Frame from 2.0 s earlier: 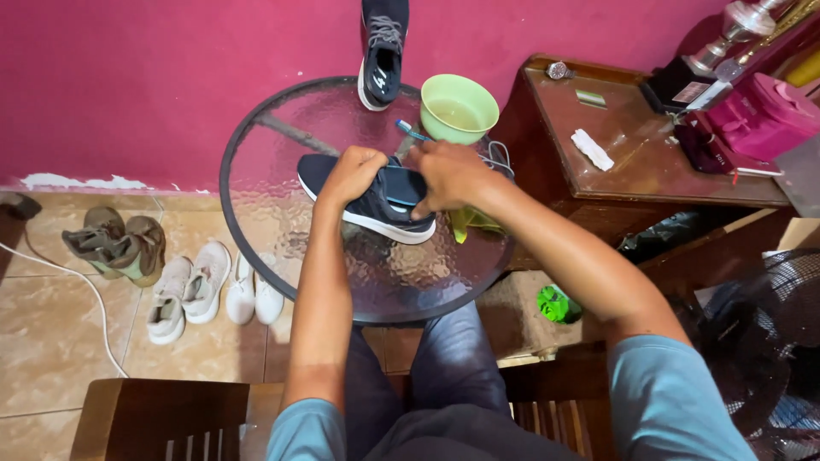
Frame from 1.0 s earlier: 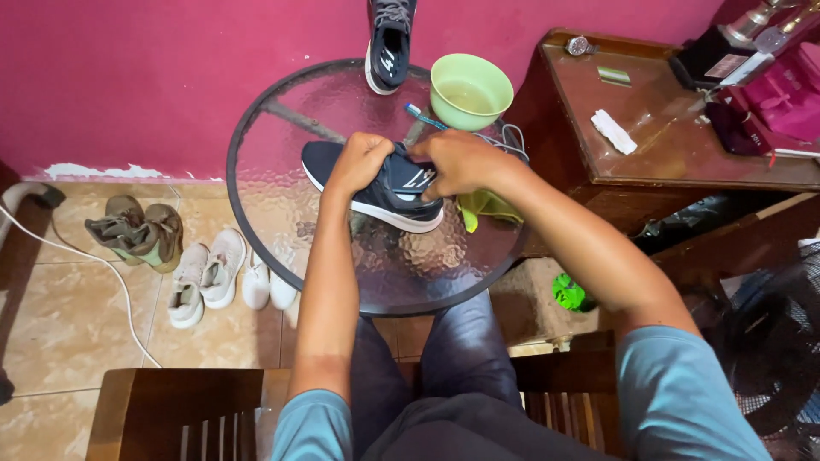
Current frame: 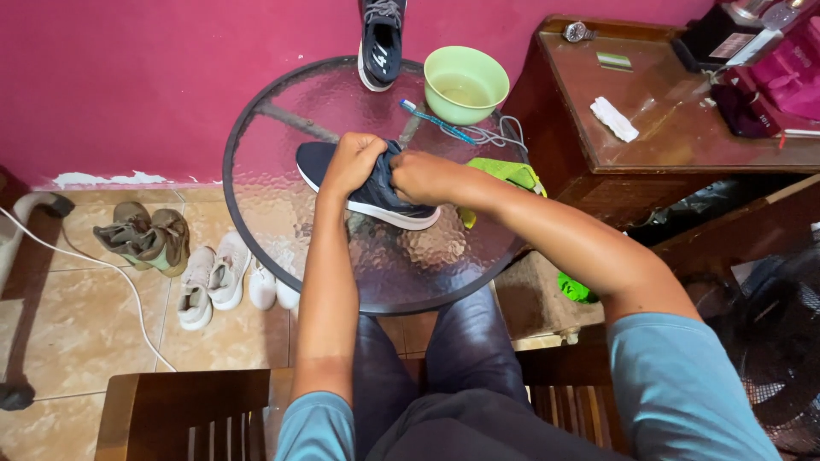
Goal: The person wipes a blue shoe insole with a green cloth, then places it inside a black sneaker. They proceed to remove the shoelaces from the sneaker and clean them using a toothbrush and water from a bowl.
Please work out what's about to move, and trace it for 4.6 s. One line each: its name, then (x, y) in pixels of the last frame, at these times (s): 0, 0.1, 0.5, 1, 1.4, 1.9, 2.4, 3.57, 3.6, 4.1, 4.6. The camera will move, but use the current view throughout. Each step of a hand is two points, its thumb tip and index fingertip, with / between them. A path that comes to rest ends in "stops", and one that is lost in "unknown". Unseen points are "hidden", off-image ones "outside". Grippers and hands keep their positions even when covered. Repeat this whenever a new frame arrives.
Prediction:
black sneaker without laces: (366, 187) (366, 186) (366, 186) (365, 185) (365, 185) (368, 184) (366, 183) (432, 154) (434, 153) (435, 144) (441, 147)
blue shoe insole: (402, 178) (402, 178) (402, 179) (403, 181) hidden hidden hidden (435, 188) (436, 187) (429, 190) (423, 192)
left hand: (384, 144)/(372, 160) (383, 143)/(375, 160) (380, 143)/(373, 160) (378, 144)/(369, 161) (377, 144)/(367, 160) (375, 142)/(366, 157) (374, 145)/(369, 157) (428, 147)/(427, 136) (430, 149)/(428, 135) (422, 193)/(410, 207) (429, 185)/(435, 166)
right hand: (396, 191)/(402, 188) (396, 189)/(399, 187) (421, 182)/(411, 184) (422, 178)/(409, 178) (394, 193)/(398, 181) (393, 190)/(390, 193) (394, 241)/(399, 204) (440, 121)/(405, 128) (441, 121)/(406, 129) (441, 129)/(421, 126) (455, 126)/(415, 127)

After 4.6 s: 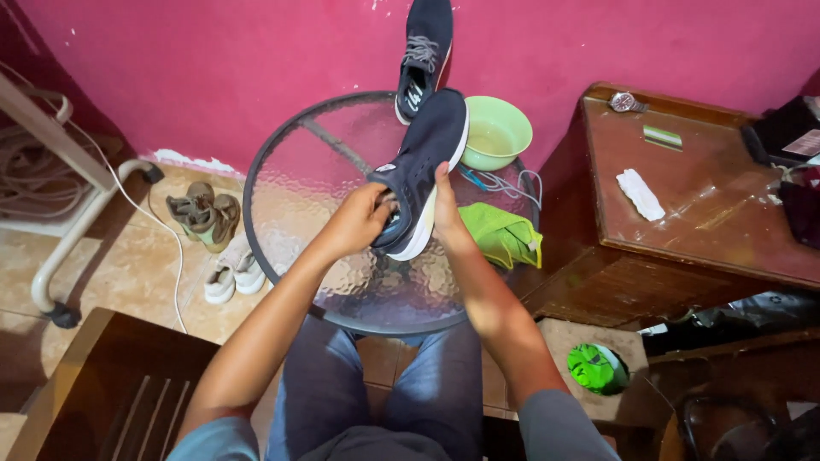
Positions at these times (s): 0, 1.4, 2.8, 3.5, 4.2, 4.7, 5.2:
blue shoe insole: (391, 211) (393, 238) hidden hidden hidden hidden hidden
left hand: (396, 205)/(407, 190) (392, 255)/(398, 230) (399, 218)/(387, 218) (402, 221)/(384, 222) (405, 229)/(398, 213) (408, 233)/(412, 223) (409, 240)/(408, 223)
right hand: (436, 159)/(408, 155) (418, 160)/(393, 168) (425, 158)/(431, 151) (418, 164)/(417, 157) (421, 164)/(412, 161) (439, 154)/(411, 160) (437, 151)/(408, 156)

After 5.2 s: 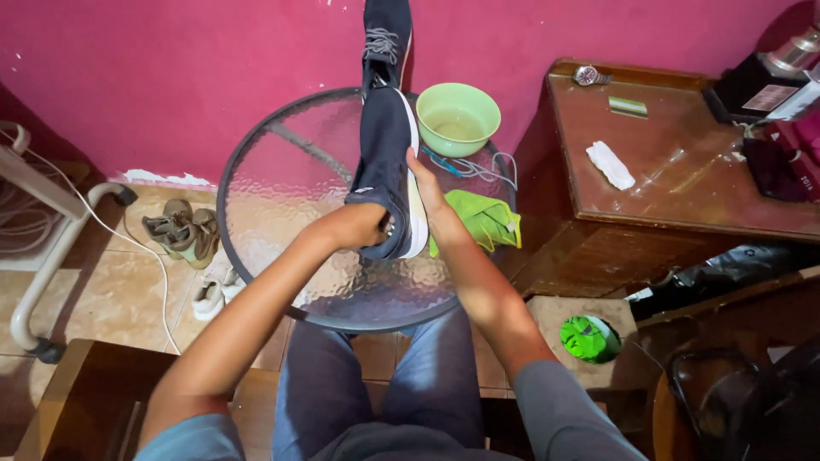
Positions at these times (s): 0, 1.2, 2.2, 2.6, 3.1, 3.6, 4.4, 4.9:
black sneaker without laces: (387, 173) (369, 185) (334, 201) (343, 208) (333, 206) (327, 220) (329, 220) (347, 225)
blue shoe insole: hidden hidden (346, 213) (346, 200) (338, 222) (336, 234) hidden hidden
blue toothbrush: (441, 163) (441, 163) (441, 163) (425, 146) (415, 142) (382, 159) stops
left hand: (389, 238)/(387, 221) (388, 242)/(382, 242) (367, 261)/(361, 224) (360, 205)/(330, 164) (316, 218)/(323, 193) (317, 227)/(327, 208) (348, 233)/(341, 229) (357, 238)/(365, 214)
right hand: (408, 147)/(380, 154) (389, 162)/(362, 172) (372, 189)/(370, 192) (444, 165)/(446, 157) (439, 164)/(438, 158) (405, 179)/(407, 174) (454, 160)/(454, 155) (469, 164)/(472, 159)

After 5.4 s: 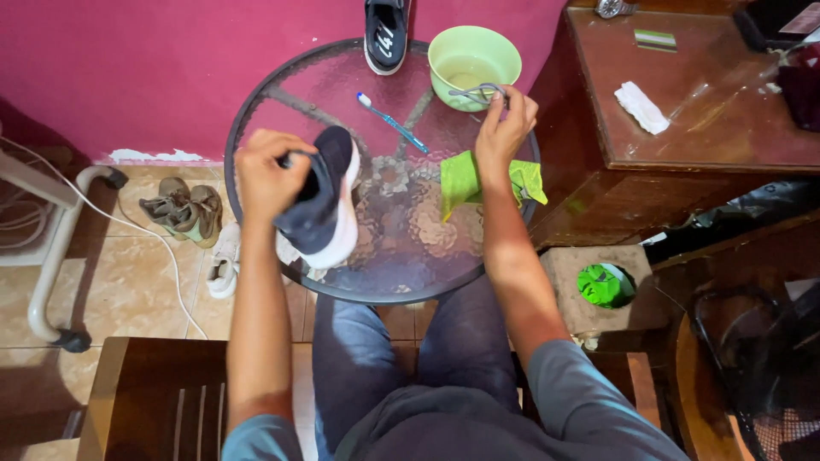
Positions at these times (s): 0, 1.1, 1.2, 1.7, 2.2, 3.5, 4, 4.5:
black sneaker without laces: (322, 196) (291, 134) stops
gray shoelace: (484, 95) (374, 259) (372, 248) (372, 195) (400, 228) (394, 208) (395, 178) (368, 181)
left hand: (303, 153)/(315, 153) (401, 263)/(390, 213) (377, 239)/(385, 226) (260, 208)/(269, 212) (376, 242)/(382, 196) (269, 207)/(280, 198) (259, 208)/(270, 199) (253, 218)/(261, 215)
right hand: (500, 96)/(502, 88) (380, 242)/(373, 207) (395, 241)/(390, 194) (495, 146)/(480, 146) (510, 93)/(526, 57) (533, 124)/(544, 89) (583, 84)/(594, 49) (495, 105)/(505, 82)

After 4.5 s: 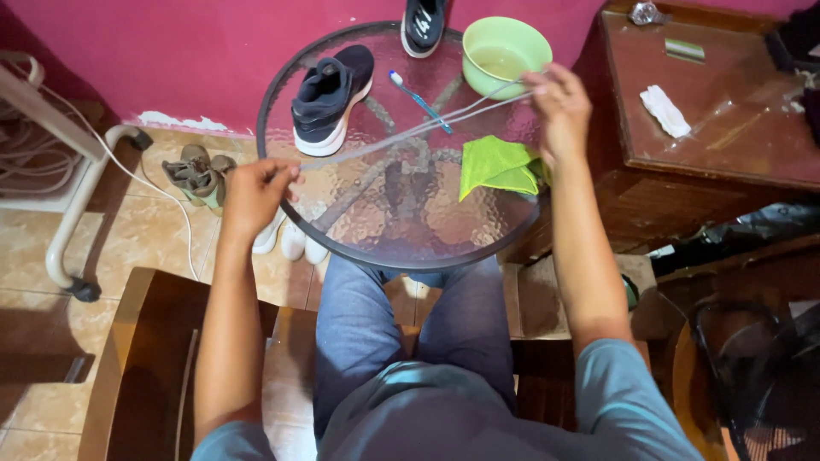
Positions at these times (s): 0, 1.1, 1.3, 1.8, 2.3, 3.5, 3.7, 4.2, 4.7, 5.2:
blue toothbrush: (420, 102) (420, 102) (420, 102) (419, 98) (522, 32) (572, 43) (569, 42) (448, 131) (429, 170) (420, 170)
gray shoelace: (416, 131) (396, 164) (394, 169) (384, 173) (395, 168) (402, 176) (401, 176) (389, 176) (393, 172) (388, 182)
left hand: (293, 168)/(300, 167) (293, 215)/(292, 209) (290, 226)/(287, 215) (380, 183)/(370, 166) (396, 176)/(389, 166) (400, 181)/(393, 179) (399, 180)/(393, 179) (382, 183)/(375, 185) (390, 178)/(381, 179) (383, 192)/(376, 195)
right hand: (535, 84)/(547, 64) (481, 112)/(482, 109) (491, 119)/(487, 115) (438, 113)/(447, 109) (544, 52)/(548, 43) (607, 56)/(590, 49) (601, 60)/(598, 58) (473, 157)/(470, 151) (456, 202)/(446, 183) (440, 200)/(437, 199)

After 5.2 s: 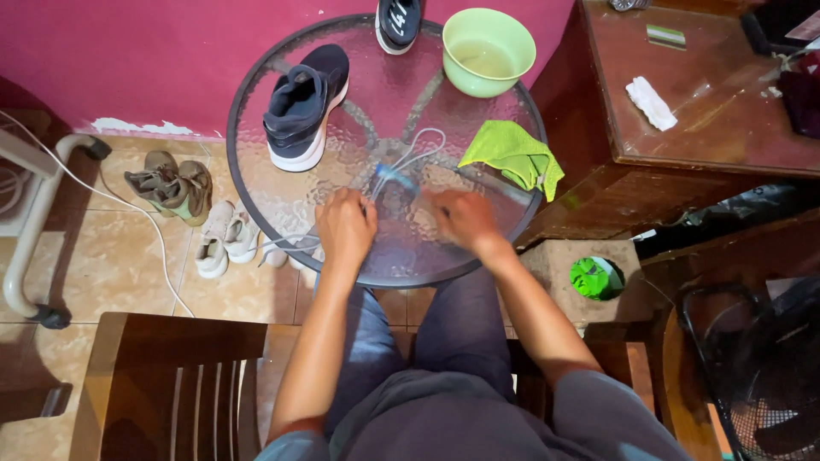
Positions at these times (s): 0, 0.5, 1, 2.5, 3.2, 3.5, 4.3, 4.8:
blue toothbrush: (410, 186) (426, 181) (406, 210) (438, 160) (397, 215) (453, 147) (503, 61) (511, 77)
right hand: (431, 211)/(428, 210) (445, 207)/(442, 203) (429, 226)/(422, 218) (449, 181)/(452, 179) (430, 220)/(426, 217) (462, 165)/(462, 159) (511, 68)/(509, 63) (537, 74)/(525, 79)

